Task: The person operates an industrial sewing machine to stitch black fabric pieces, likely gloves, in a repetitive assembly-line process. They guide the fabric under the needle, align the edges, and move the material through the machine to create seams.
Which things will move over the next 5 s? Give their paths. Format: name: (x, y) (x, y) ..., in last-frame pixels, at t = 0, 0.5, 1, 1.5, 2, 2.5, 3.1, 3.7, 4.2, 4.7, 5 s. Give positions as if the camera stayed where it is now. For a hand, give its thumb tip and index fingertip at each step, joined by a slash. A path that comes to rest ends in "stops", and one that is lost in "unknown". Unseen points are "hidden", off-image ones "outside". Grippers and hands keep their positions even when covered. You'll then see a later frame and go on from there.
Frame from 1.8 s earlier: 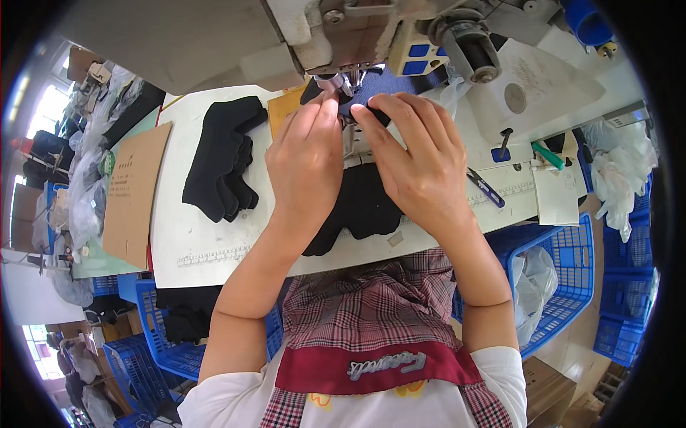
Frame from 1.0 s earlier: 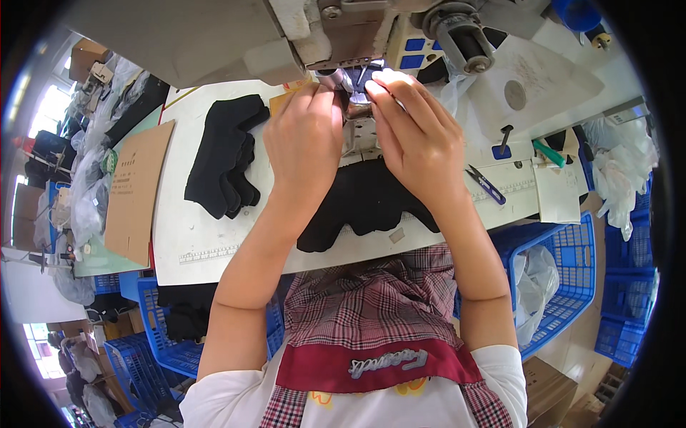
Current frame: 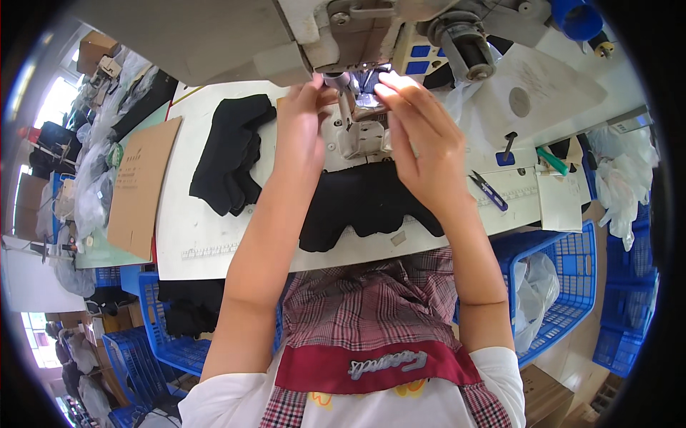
black shaped fabric piece: (364, 83) (228, 148) stops
black shaped fabric piece: (369, 198) (366, 199) (372, 188) (357, 159) (352, 155) (342, 156) (351, 147) (363, 143) (371, 123) (376, 98) (375, 89)
left hand: (307, 76)/(319, 80) (207, 143)/(203, 137) (369, 162)/(363, 148) (347, 110)/(348, 122) (344, 105)/(348, 115) (338, 119)/(338, 118) (339, 111)/(343, 113) (317, 123)/(323, 117) (326, 152)/(349, 121) (326, 132)/(348, 101) (328, 126)/(344, 95)
right hand: (395, 116)/(391, 94) (411, 189)/(426, 158) (406, 161)/(409, 136) (402, 154)/(377, 111) (400, 143)/(375, 105) (392, 150)/(376, 112) (394, 148)/(374, 109) (391, 152)/(372, 119) (404, 180)/(392, 136) (398, 152)/(372, 112) (391, 145)/(375, 107)

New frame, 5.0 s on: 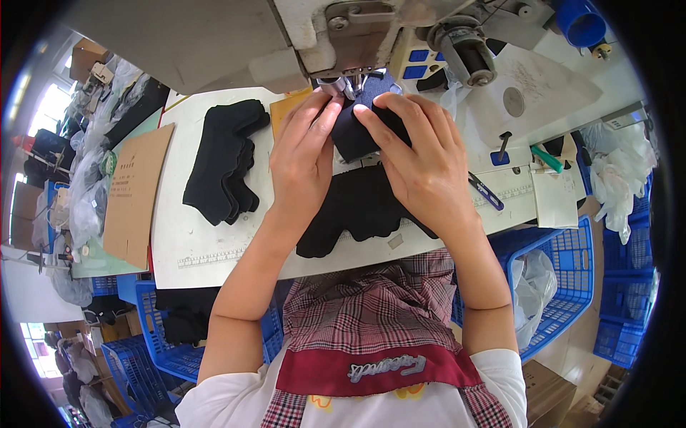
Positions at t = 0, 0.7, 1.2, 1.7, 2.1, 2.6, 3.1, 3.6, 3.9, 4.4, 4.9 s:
black shaped fabric piece: (371, 93) (376, 92) (365, 87) (361, 88) (363, 88) (360, 86) (209, 179) (218, 187) (216, 206) (239, 208) (218, 158)
left hand: (323, 131)/(339, 100) (333, 121)/(336, 99) (333, 114)/(331, 101) (331, 106)/(333, 94) (330, 118)/(328, 103) (279, 75)/(304, 73) (220, 191)/(219, 173) (242, 203)/(239, 181) (252, 220)/(243, 197) (264, 229)/(258, 209) (204, 137)/(200, 131)
right hand: (387, 148)/(370, 111) (384, 145)/(370, 113) (382, 120)/(377, 98) (374, 106)/(378, 95) (375, 108)/(378, 95) (389, 120)/(390, 101) (568, 359)/(465, 415) (550, 413)/outside (347, 198)/(335, 168) (314, 213)/(322, 202) (394, 192)/(405, 174)

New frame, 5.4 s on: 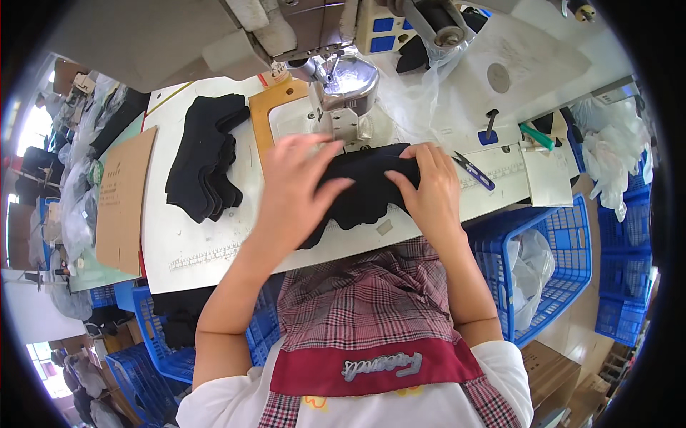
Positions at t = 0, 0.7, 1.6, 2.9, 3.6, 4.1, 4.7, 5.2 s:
black shaped fabric piece: (363, 184) (337, 162) (322, 152) (337, 147) (348, 114) (348, 82) (356, 75) (349, 70)
left hand: (338, 176)/(328, 150) (329, 101)/(327, 120) (319, 97)/(322, 101) (306, 106)/(315, 105) (300, 143)/(320, 107) (301, 118)/(316, 87) (316, 110)/(317, 86) (318, 98)/(313, 85)
right hand: (391, 172)/(405, 151) (382, 143)/(355, 101) (371, 131)/(349, 90) (366, 148)/(345, 111) (389, 171)/(366, 132) (370, 132)/(346, 96) (364, 127)/(347, 98) (363, 115)/(354, 86)

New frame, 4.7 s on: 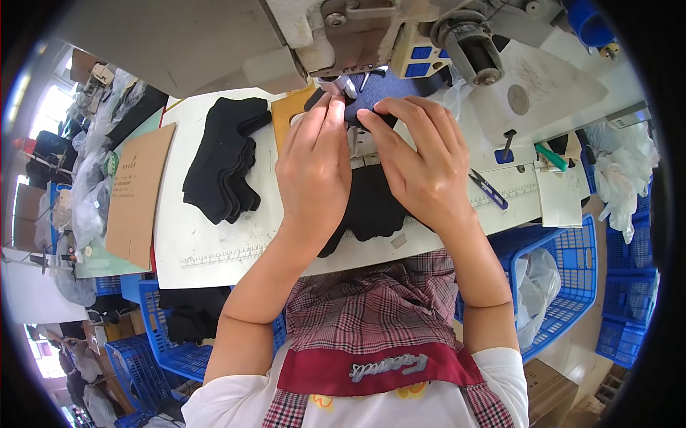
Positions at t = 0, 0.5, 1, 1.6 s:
black shaped fabric piece: (379, 90) (373, 84) (360, 84) (357, 88)
left hand: (338, 123)/(341, 99) (341, 111)/(336, 97) (334, 106)/(335, 97) (322, 139)/(322, 137)
right hand: (385, 143)/(371, 113) (384, 130)/(378, 102) (379, 105)/(380, 89) (378, 108)/(379, 95)

